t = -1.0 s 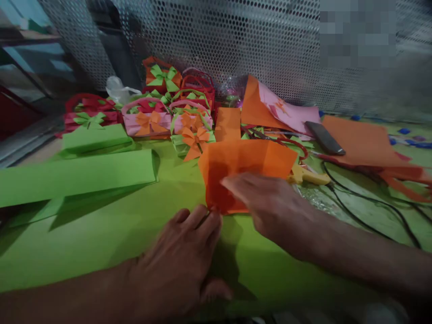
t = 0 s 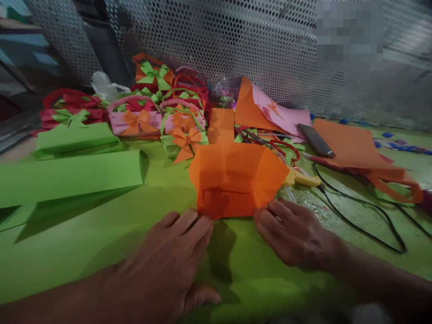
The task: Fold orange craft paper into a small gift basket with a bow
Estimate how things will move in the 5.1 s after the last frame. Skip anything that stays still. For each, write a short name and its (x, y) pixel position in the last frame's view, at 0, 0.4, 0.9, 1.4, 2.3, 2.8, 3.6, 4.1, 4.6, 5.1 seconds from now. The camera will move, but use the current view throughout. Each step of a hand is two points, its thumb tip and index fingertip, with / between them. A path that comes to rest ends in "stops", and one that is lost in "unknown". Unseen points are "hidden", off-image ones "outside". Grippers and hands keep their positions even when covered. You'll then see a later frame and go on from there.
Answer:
folded orange paper basket: (234, 180) (232, 181) (232, 181) (229, 181) (234, 181) (242, 185) (237, 181) (236, 179) (236, 180) (241, 185)
left hand: (222, 293)/(212, 239) (232, 301)/(218, 231) (257, 298)/(220, 243) (247, 293)/(213, 235) outside/(216, 238) outside/(216, 247) (233, 319)/(218, 247) (224, 318)/(207, 247) outside/(207, 246) (224, 318)/(209, 247)
right hand: (263, 225)/(266, 233) (261, 229)/(261, 235) (265, 230)/(262, 235) (265, 228)/(263, 236) (222, 217)/(227, 216) (229, 214)/(235, 211) (236, 214)/(239, 208) (216, 219)/(222, 212) (218, 216)/(225, 210) (245, 214)/(241, 211)

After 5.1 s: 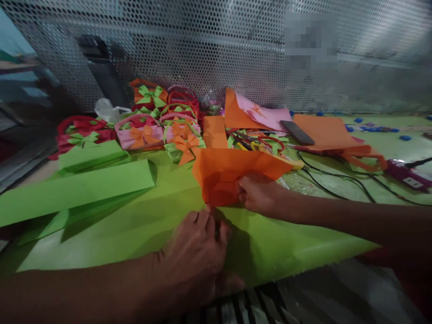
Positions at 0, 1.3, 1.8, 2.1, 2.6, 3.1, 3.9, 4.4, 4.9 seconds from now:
folded orange paper basket: (238, 174) (228, 174) (229, 174) (228, 178) (224, 173) (221, 169) (231, 195) (222, 203) (214, 210)
yellow hot glue gun: (292, 164) (292, 164) (292, 164) (292, 164) (292, 164) (292, 164) (292, 164) (292, 164) (272, 163)
left hand: (240, 276)/(219, 228) (240, 253)/(240, 211) (235, 235)/(250, 189) (232, 224)/(235, 199) (220, 214)/(225, 206) (216, 200)/(226, 204) (199, 192)/(208, 184) unknown
right hand: (245, 197)/(242, 197) (239, 238)/(226, 214) (241, 225)/(227, 215) (248, 216)/(233, 209) (259, 215)/(242, 209) (267, 147)/(259, 141) (237, 148)/(227, 162) (240, 150)/(230, 155) (288, 161)/(275, 158)

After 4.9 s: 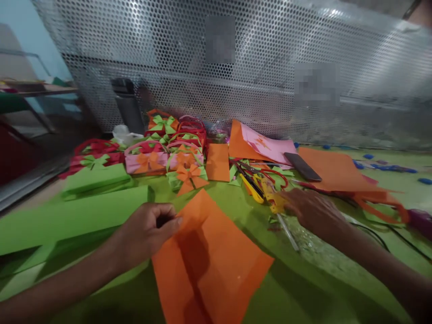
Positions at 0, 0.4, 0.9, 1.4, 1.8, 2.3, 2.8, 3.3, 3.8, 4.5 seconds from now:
folded orange paper basket: (206, 261) (202, 249) (196, 246) (187, 239) (191, 234) (194, 222) (197, 210) (201, 208) (195, 211) (197, 210)
yellow hot glue gun: (275, 201) (278, 196) (252, 189) (247, 200) (256, 202) stops
left hand: (184, 220)/(165, 233) (174, 219)/(164, 227) (166, 220)/(152, 224) (170, 201)/(173, 205) (183, 192)/(187, 197) (195, 186)/(198, 179) (191, 234)/(185, 239) (199, 241)/(202, 236) (205, 301)/(212, 272) (202, 294)/(212, 263)
right hand: (293, 202)/(279, 196) (293, 203)/(282, 191) (251, 200)/(250, 193) (277, 213)/(252, 192) (242, 254)/(228, 227) unknown

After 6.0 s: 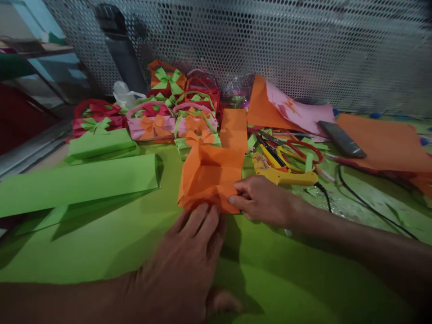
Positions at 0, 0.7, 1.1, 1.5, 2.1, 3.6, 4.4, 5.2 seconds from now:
left hand: (242, 303)/(223, 228) outside/(229, 236) (261, 304)/(234, 216) (261, 305)/(237, 223) (261, 297)/(240, 221) (216, 222)/(213, 228) (225, 254)/(220, 227) (230, 262)/(217, 235)
right hand: (232, 199)/(247, 204) (236, 199)/(248, 205) (236, 200)/(248, 207) (233, 196)/(246, 205) (250, 217)/(247, 220) (238, 221)/(240, 231) (235, 215)/(239, 223) (234, 208)/(239, 216)

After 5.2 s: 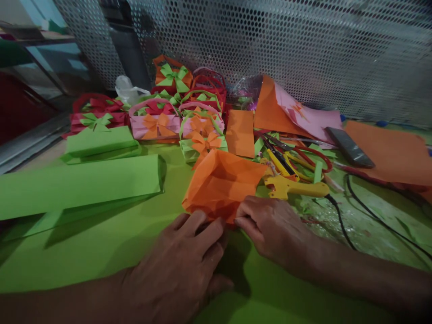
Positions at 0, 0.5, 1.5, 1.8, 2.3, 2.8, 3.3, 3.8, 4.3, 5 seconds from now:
folded orange paper basket: (223, 185) (222, 185) (223, 185) (222, 185) (223, 185) (224, 186) (222, 184) (222, 188) (222, 186) (222, 195)
left hand: (237, 277)/(223, 246) (236, 282)/(222, 251) outside/(231, 235) outside/(233, 234) (246, 314)/(232, 236) (247, 306)/(233, 234) (242, 299)/(231, 238) (223, 296)/(219, 271) (199, 220)/(205, 190) (197, 201)/(189, 214)
right hand: (240, 217)/(245, 225) (238, 215)/(242, 222) (249, 204)/(254, 219) (247, 215)/(242, 223) (256, 244)/(241, 233) (248, 214)/(252, 221) (241, 221)/(245, 224) (242, 217)/(244, 217) (230, 206)/(228, 214) (235, 227)/(233, 217)

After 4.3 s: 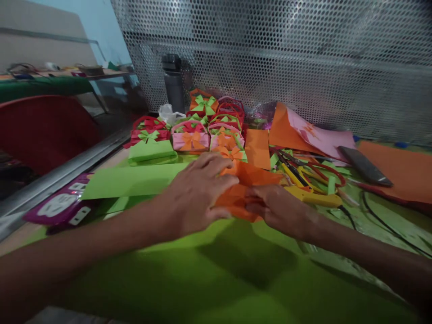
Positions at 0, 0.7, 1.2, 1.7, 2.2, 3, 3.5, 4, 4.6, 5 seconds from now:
folded orange paper basket: (246, 187) (246, 195) (247, 198) (247, 196) (246, 196) stops
left hand: (231, 211)/(235, 188) (228, 197)/(220, 207) (224, 204)/(226, 209) (226, 213)/(227, 212) (225, 209)/(230, 210) unknown
right hand: (252, 206)/(250, 213) (256, 225)/(254, 217) (261, 217)/(261, 215) (258, 221)/(256, 215) (259, 221)/(255, 214) (257, 220)/(244, 204) (258, 220)/(247, 208) unknown

